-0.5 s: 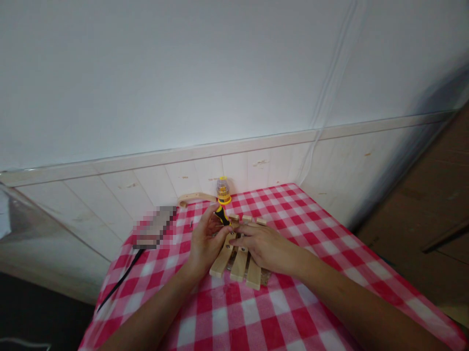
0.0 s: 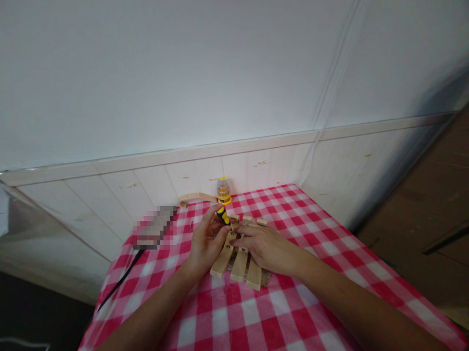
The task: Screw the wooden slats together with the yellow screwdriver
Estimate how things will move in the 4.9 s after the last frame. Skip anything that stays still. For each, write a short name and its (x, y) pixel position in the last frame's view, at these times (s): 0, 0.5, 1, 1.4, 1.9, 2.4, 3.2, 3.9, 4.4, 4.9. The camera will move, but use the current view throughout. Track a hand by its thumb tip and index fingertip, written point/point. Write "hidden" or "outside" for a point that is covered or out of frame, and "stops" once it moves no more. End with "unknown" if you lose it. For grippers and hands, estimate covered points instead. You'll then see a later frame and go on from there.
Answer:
left hand: (229, 225)/(221, 205) (230, 223)/(212, 204) (230, 227)/(214, 207) (232, 231)/(220, 210) (229, 228)/(220, 206) (229, 222)/(214, 202) (229, 225)/(211, 207) (229, 222)/(209, 204) (233, 217)/(220, 197) (231, 218)/(214, 201)

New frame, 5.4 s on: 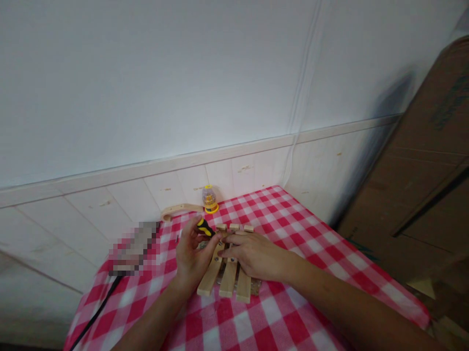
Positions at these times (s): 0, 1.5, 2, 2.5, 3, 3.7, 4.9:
left hand: (218, 230)/(199, 217) (217, 232)/(209, 214) (216, 234)/(208, 212) (214, 233)/(201, 210) (211, 232)/(199, 211) (217, 235)/(205, 213) (220, 241)/(218, 237)
right hand: (229, 259)/(216, 260) (233, 259)/(216, 268) (234, 262)/(216, 270) (233, 262)/(215, 271) (233, 261)/(216, 269) (231, 262)/(216, 270) (207, 235)/(202, 223)

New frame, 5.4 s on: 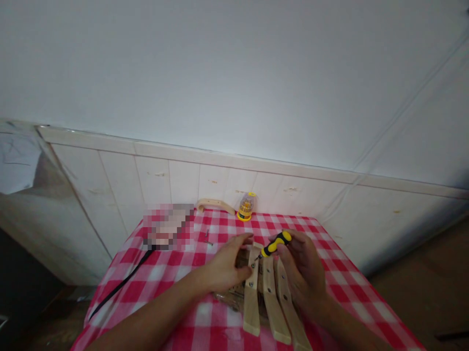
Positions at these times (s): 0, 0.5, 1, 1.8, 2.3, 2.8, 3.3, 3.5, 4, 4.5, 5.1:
yellow and black screwdriver: (276, 244) (270, 244) (268, 244) (267, 247) (267, 248) (269, 250) (270, 249) (270, 248) (269, 261) stops
left hand: (249, 268)/(254, 236) (251, 275)/(257, 252) (251, 273)/(257, 253) (250, 273)/(258, 253) (250, 274)/(256, 252) (250, 273)/(256, 253) stops
right hand: (281, 244)/(283, 233) (274, 245)/(275, 228) (273, 247)/(272, 229) (270, 249)/(266, 232) (269, 250)/(270, 234) (270, 256)/(267, 238) (268, 252)/(271, 236) (268, 251)/(271, 235) (269, 267)/(270, 246) (268, 270)/(266, 248) (264, 266)/(273, 253)

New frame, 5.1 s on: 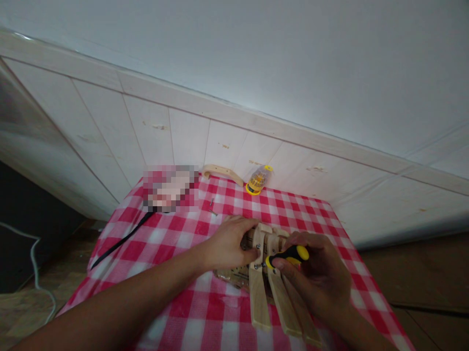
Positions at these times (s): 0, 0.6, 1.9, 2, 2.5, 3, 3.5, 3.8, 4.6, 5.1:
yellow and black screwdriver: (287, 256) (286, 257) (287, 237) (286, 237) (284, 236) (285, 236) (284, 235) (289, 239) (285, 260) (284, 260)
right hand: (276, 256)/(291, 246) (275, 259)/(284, 243) (286, 239)/(290, 221) (285, 239)/(289, 221) (283, 239)/(287, 219) (282, 238)/(286, 220) (282, 237)/(288, 218) (285, 241)/(292, 222) (283, 262)/(283, 244) (282, 263)/(281, 245)

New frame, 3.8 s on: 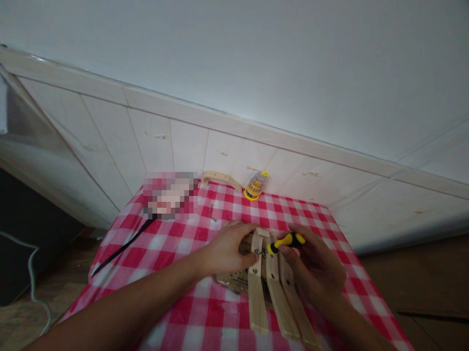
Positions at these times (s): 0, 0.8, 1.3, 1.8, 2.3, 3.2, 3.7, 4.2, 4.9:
yellow and black screwdriver: (285, 243) (281, 263) (280, 264) (280, 263) (288, 242) (281, 240) (282, 240) (283, 241) (283, 258)
right hand: (282, 245)/(287, 226) (280, 266)/(279, 248) (279, 266)/(277, 249) (276, 265)/(279, 247) (285, 245)/(291, 226) (280, 244)/(281, 226) (279, 242)/(282, 227) (279, 244)/(283, 228) (280, 260)/(280, 240)

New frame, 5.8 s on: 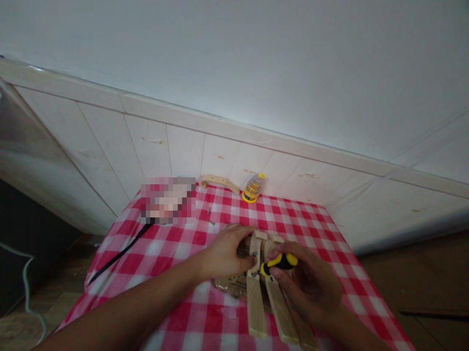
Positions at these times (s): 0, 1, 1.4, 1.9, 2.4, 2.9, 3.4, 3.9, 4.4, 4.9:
yellow and black screwdriver: (278, 263) (283, 244) (282, 244) (279, 247) (279, 247) (279, 247) (288, 249) (282, 264) stops
right hand: (276, 264)/(276, 248) (280, 246)/(285, 229) (281, 245)/(283, 221) (279, 249)/(276, 233) (277, 249)/(275, 237) (275, 248)/(275, 237) (283, 251)/(284, 236) (279, 266)/(278, 250) stops

